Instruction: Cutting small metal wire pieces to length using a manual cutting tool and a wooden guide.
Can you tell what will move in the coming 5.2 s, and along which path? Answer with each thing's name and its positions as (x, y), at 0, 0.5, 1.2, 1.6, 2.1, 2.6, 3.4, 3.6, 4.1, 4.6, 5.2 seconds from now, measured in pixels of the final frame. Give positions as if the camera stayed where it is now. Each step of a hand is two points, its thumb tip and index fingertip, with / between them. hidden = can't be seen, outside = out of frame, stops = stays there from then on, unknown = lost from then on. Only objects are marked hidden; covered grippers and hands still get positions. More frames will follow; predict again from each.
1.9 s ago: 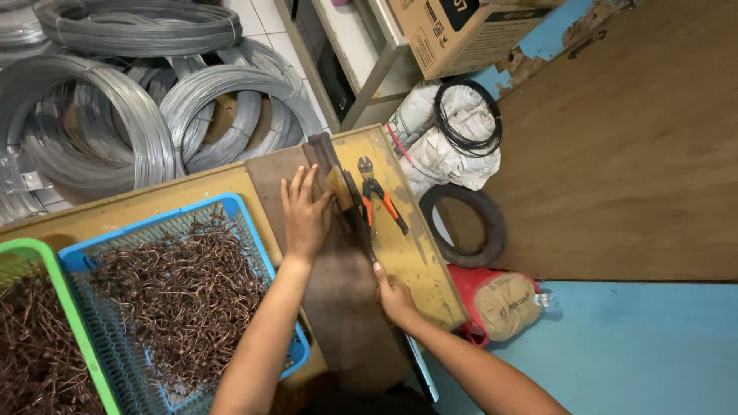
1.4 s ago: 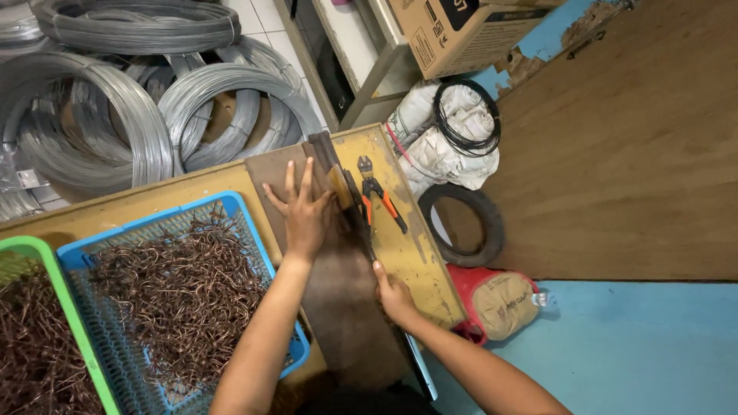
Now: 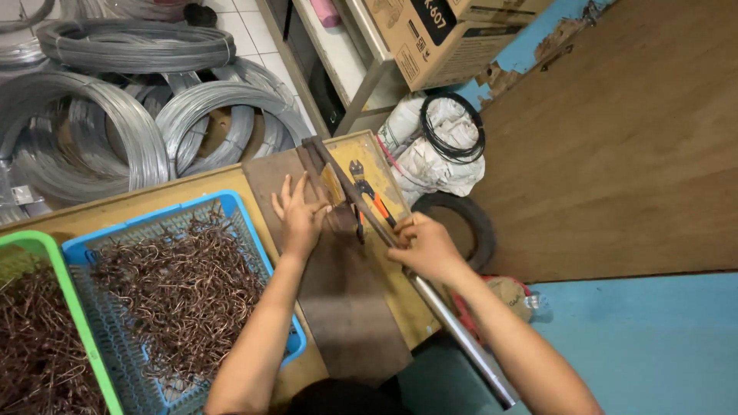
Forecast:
long metal cutter lever: (394, 246) (400, 241) (373, 271) (374, 271) (364, 267) (364, 267) (364, 267) (364, 267) (364, 267) (364, 267) (378, 271)
short copper wire piece: (337, 205) (341, 219) (283, 291) hidden hidden hidden hidden hidden hidden hidden hidden
short copper wire piece: hidden hidden hidden hidden hidden hidden hidden hidden (165, 395) (304, 319) (315, 223)
left hand: (332, 209)/(331, 207) (337, 224)/(336, 221) (293, 297)/(290, 290) (279, 363)/(280, 357) (174, 342)/(171, 337) (185, 339)/(186, 329) outside outside outside (285, 338)/(287, 330) (306, 227)/(304, 224)
right hand: (388, 255)/(408, 254) (390, 247)/(407, 247) (369, 276)/(383, 276) (368, 275)/(382, 277) (336, 286)/(341, 270) (214, 352)/(188, 327) (55, 354)/(62, 340) (31, 378)/(32, 371) (186, 361)/(201, 371) (317, 301)/(323, 298) (379, 289)/(393, 287)

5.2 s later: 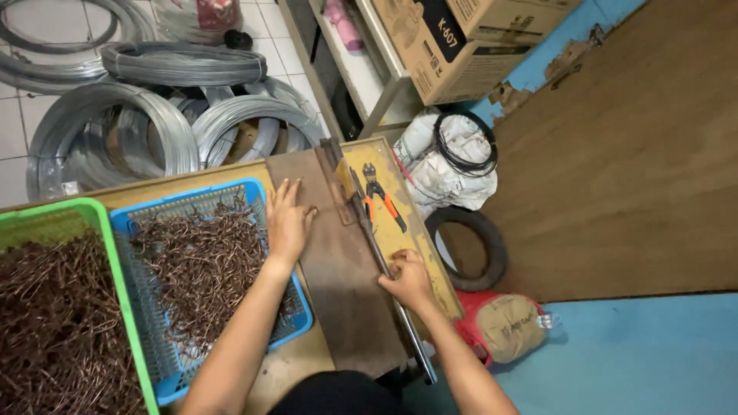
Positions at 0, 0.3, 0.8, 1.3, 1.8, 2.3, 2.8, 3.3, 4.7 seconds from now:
long metal cutter lever: (382, 263) (397, 251) (395, 254) (389, 262) (382, 264) (379, 249) (378, 249) stops
short copper wire piece: (324, 210) (328, 202) (337, 194) (341, 188) (341, 190) (340, 186) hidden hidden hidden
left hand: (316, 213)/(314, 210) (318, 206)/(318, 204) (331, 198)/(328, 195) (337, 191)/(335, 187) (338, 192)/(335, 188) (340, 191)/(339, 186) stops
right hand: (381, 278)/(395, 278) (394, 263)/(411, 261) (393, 266)/(407, 264) (387, 274)/(402, 272) (381, 275)/(390, 280) (384, 240)/(365, 286) (377, 248)/(380, 288) stops

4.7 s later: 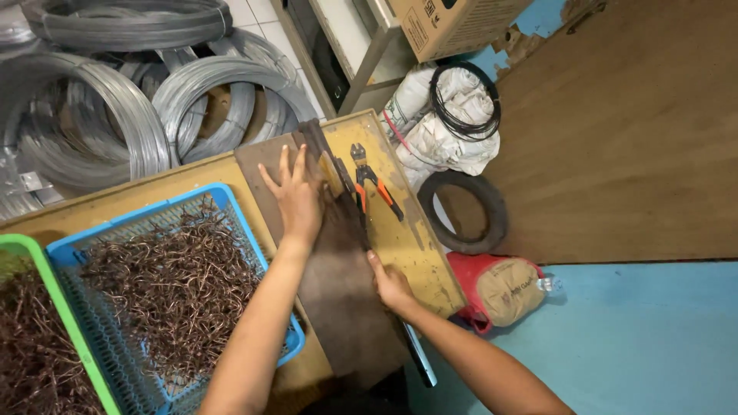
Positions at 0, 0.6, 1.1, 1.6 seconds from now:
long metal cutter lever: (371, 254) (374, 256) (379, 265) (402, 234)
left hand: (327, 184)/(322, 179) (328, 187)/(322, 179) (326, 191)/(328, 185) (327, 200)/(327, 196)
right hand: (369, 253)/(372, 289) (371, 254)/(374, 289) (379, 279)/(389, 275) (384, 230)/(396, 240)

